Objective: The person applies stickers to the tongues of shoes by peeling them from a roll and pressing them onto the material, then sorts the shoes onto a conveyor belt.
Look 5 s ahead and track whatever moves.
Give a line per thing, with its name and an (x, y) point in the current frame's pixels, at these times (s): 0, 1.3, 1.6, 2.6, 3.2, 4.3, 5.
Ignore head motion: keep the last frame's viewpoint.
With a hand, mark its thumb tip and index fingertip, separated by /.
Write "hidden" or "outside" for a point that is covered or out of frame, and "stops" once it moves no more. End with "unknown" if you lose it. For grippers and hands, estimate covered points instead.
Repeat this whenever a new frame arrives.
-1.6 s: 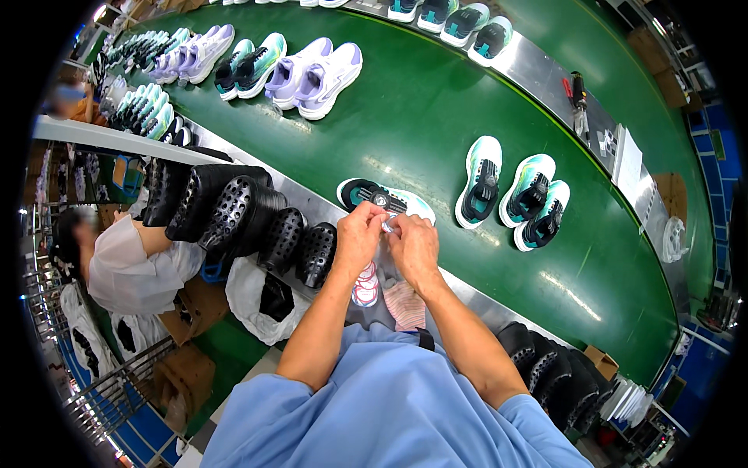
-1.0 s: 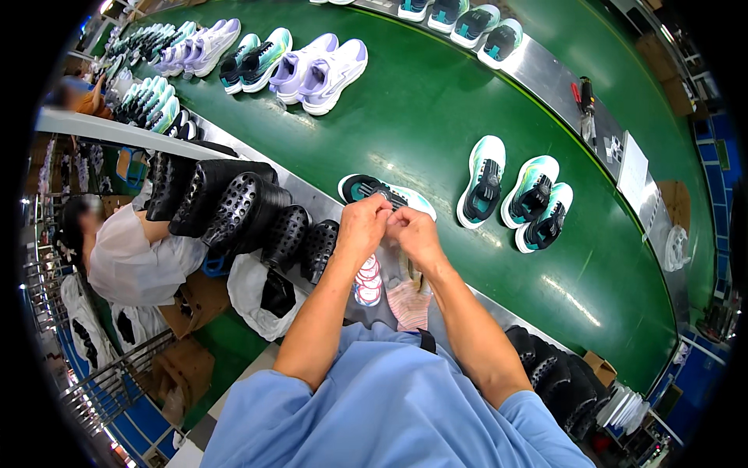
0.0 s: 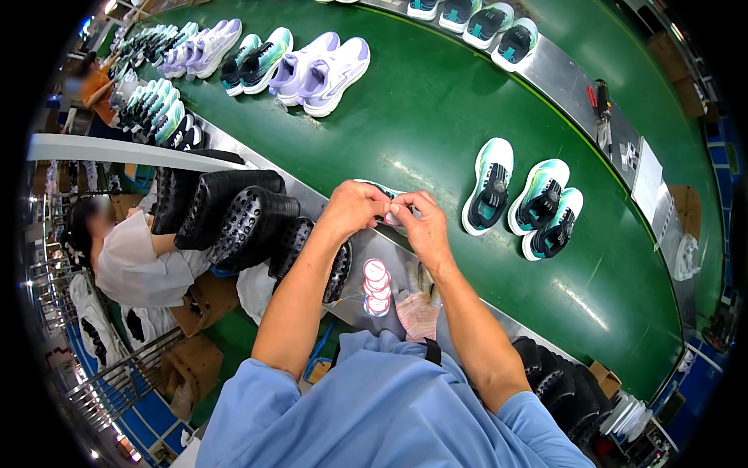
teal and white sneaker: (381, 197) (380, 196) (386, 194) (375, 180) (371, 176) (362, 172) (357, 167)
round red and white tag: (392, 218) (387, 187) (386, 185) (371, 168) (366, 169) (359, 166) (354, 164)
left hand: (390, 207)/(388, 206) (383, 178)/(383, 182) (382, 170)/(382, 172) (364, 157)/(368, 151) (361, 158)/(364, 152) (350, 154)/(349, 153) (347, 152)/(347, 149)
right hand: (395, 207)/(395, 206) (387, 177)/(383, 175) (389, 177)/(386, 175) (376, 153)/(373, 156) (370, 154)/(368, 157) (364, 150)/(362, 155) (359, 151)/(357, 155)

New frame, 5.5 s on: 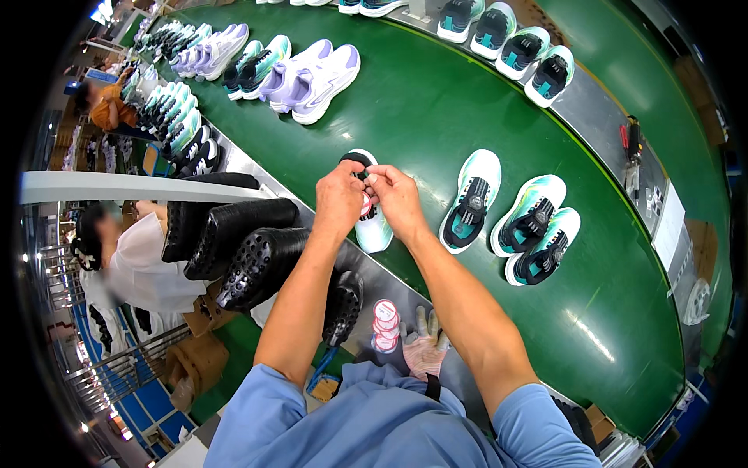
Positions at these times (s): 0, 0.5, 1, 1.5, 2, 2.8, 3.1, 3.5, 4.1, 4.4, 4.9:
teal and white sneaker: (368, 207) (368, 199) (372, 210) (372, 206) (444, 167) (419, 134) (362, 138) stops
teal and white sneaker: (471, 200) (471, 200) (471, 200) (471, 200) (471, 200) (446, 164) (400, 158) stops
teal and white sneaker: (528, 215) (528, 215) (528, 215) (528, 215) (531, 216) (594, 284) (591, 312) stops
teal and white sneaker: (545, 248) (545, 248) (545, 248) (545, 248) (552, 242) (612, 300) (595, 329) stops
round red and white tag: (365, 204) (364, 195) (363, 188) (370, 185) (427, 144) (401, 117) (350, 111) stops
round red and white tag: hidden hidden hidden hidden hidden hidden hidden hidden hidden (396, 313) (399, 328)
left hand: (358, 180)/(359, 170) (338, 167)/(364, 150) (349, 180)/(359, 169) (335, 189)/(348, 183) (408, 192)/(402, 176) (408, 198)/(414, 176) (416, 242)/(403, 236) (373, 341)/(375, 340) (362, 324)/(371, 325) (368, 323)/(376, 325) (371, 323)/(379, 325)
right hand: (370, 176)/(367, 171) (469, 239)/(472, 231) (530, 274)/(545, 263) (508, 273)/(529, 245) (503, 267)/(514, 234) (572, 309)/(584, 305) (543, 327)/(553, 318) (392, 326)/(388, 318) (434, 340)/(434, 334) (400, 330)/(396, 324) (409, 340)/(413, 335)

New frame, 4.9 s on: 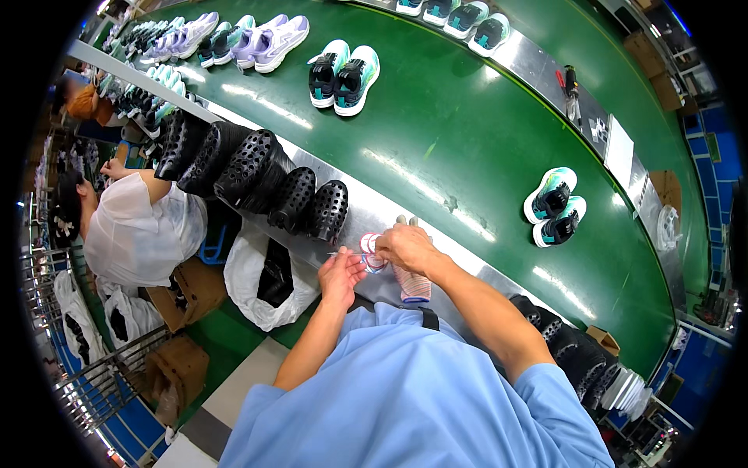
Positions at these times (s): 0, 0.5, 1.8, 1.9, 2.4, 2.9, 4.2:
teal and white sneaker: (549, 195) (549, 195) (549, 195) (549, 195) (544, 179) (498, 171) (489, 164)
round red and white tag: (370, 243) (378, 259) (466, 295) (483, 290) (558, 263) hidden hidden
left hand: (343, 247)/(351, 252) (349, 246)/(356, 251) (360, 262)/(355, 276) (384, 265)/(376, 269) (516, 204)/(518, 190) (453, 166)/(459, 155) (460, 175)/(455, 164)
right hand: (382, 254)/(385, 251) (389, 261)/(390, 258) (469, 275)/(466, 276) (512, 263)/(507, 263) (566, 233)/(561, 234) (503, 202)/(500, 205) (488, 197)/(486, 199)

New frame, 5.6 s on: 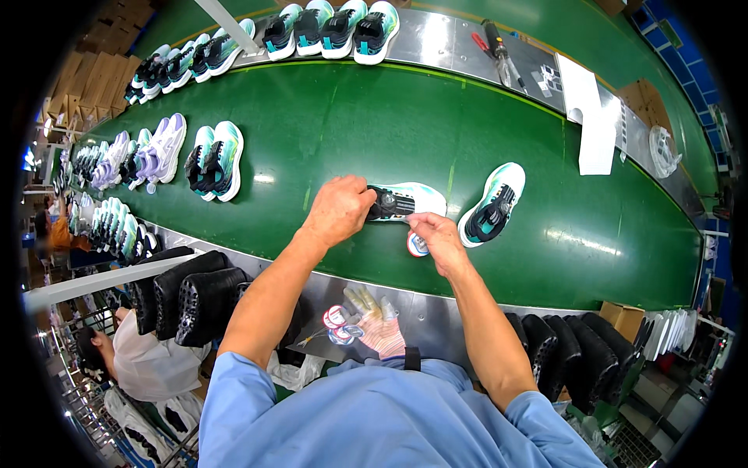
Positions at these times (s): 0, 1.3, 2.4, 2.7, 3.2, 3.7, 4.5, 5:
teal and white sneaker: (400, 202) (351, 215) (307, 210) stops
round red and white tag: (417, 243) (398, 243) (388, 219) (376, 214) (374, 238) (371, 232) (360, 231) hidden
left hand: (365, 203)/(364, 202) (369, 211)/(368, 205) (377, 220)/(384, 206) (373, 221)/(379, 212) (370, 231)/(374, 218) (361, 224)/(362, 220) (353, 219)/(352, 218) (355, 221)/(353, 218)
right hand: (409, 223)/(405, 219) (396, 228)/(394, 228) (396, 215)/(398, 212) (380, 214)/(380, 208) (378, 225)/(384, 224) (379, 225)/(380, 224) (365, 217)/(368, 209) (364, 221)/(367, 213)

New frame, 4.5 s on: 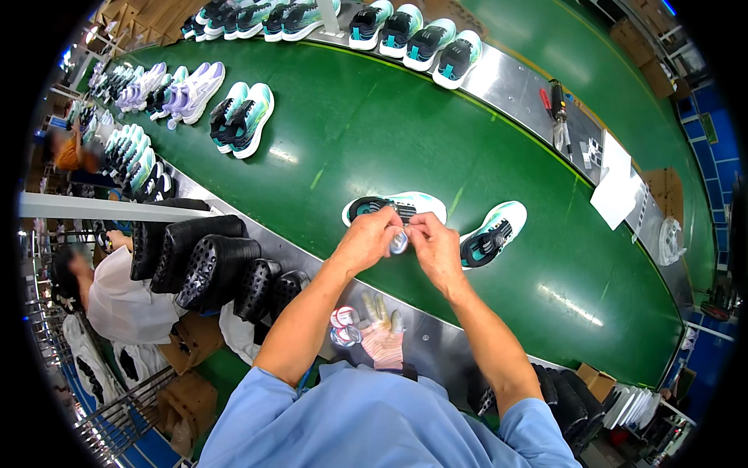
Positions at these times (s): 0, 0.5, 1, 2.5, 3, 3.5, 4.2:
teal and white sneaker: (394, 211) (394, 211) (394, 211) (394, 211) (394, 211) (368, 196) (397, 194)
teal and white sneaker: (492, 235) (492, 235) (492, 235) (492, 235) (492, 235) (492, 235) (443, 215)
round red and white tag: (399, 242) hidden hidden hidden hidden (361, 210) hidden
left hand: (396, 229)/(395, 228) (396, 231)/(394, 228) (392, 219)/(391, 219) (367, 204)/(366, 197) (360, 196)/(360, 188) (326, 214)/(329, 204) (383, 255)/(389, 229)
right hand: (408, 230)/(411, 223) (403, 234)/(407, 226) (403, 220)/(403, 209) (379, 204)/(373, 203) (369, 197)/(365, 196) (375, 200)/(370, 198) (437, 241)/(459, 217)

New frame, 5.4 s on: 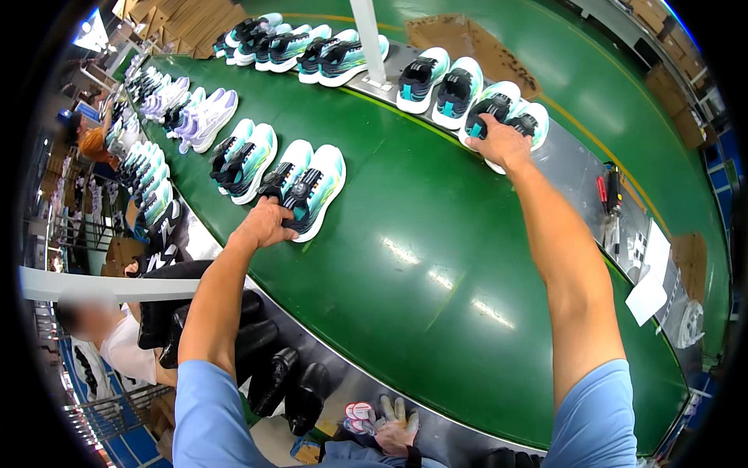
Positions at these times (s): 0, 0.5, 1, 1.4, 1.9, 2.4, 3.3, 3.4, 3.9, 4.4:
teal and white sneaker: (284, 175) (264, 184) (258, 188) stops
teal and white sneaker: (314, 191) (297, 189) (287, 195) stops
teal and white sneaker: (489, 113) (456, 307) (435, 364) (435, 364) (435, 364) (435, 364) (440, 353) (440, 355) (425, 341) (425, 341)
teal and white sneaker: (525, 131) (501, 301) (475, 371) stops
round red and white tag: hidden hidden hidden (351, 425) (363, 425) (439, 444) hidden hidden hidden hidden
left hand: (293, 240)/(289, 222) (302, 230)/(295, 219) (334, 427)/(334, 422) (332, 409)/(337, 410) (328, 407)/(334, 407) (420, 411)/(412, 389) (391, 352)/(397, 343) (397, 358)/(398, 350) (406, 360)/(400, 350) (405, 348)/(403, 350)
right hand: (468, 143)/(482, 119) (464, 347)/(477, 334) (373, 423)/(374, 418) (354, 422)/(358, 420) (379, 430)/(384, 429) (452, 433)/(449, 432) (464, 392)/(464, 388) (468, 382)/(467, 378) (451, 363)/(452, 360) (438, 364)/(439, 360)

